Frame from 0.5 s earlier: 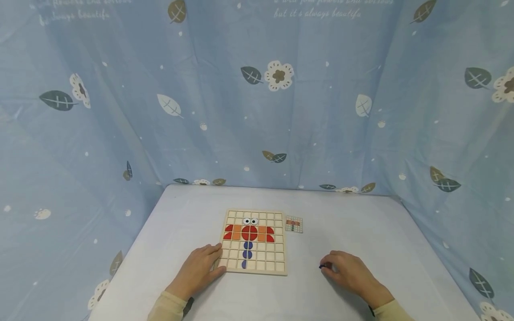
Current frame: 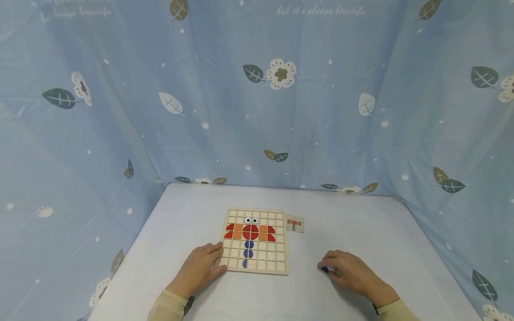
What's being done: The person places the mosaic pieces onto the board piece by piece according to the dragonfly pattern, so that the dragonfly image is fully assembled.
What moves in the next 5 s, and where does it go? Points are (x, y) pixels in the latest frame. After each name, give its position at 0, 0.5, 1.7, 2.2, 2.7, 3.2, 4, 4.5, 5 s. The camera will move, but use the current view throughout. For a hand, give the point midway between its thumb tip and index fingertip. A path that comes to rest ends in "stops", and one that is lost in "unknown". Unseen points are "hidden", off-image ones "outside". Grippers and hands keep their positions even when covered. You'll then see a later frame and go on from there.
small blue mosaic piece: (324, 269) (323, 270) (308, 262) (291, 255) (275, 253) (256, 259) (250, 263) stops
right hand: (324, 274) (321, 275) (306, 267) (289, 261) (272, 259) (252, 263) (246, 266) (246, 267) (249, 260)

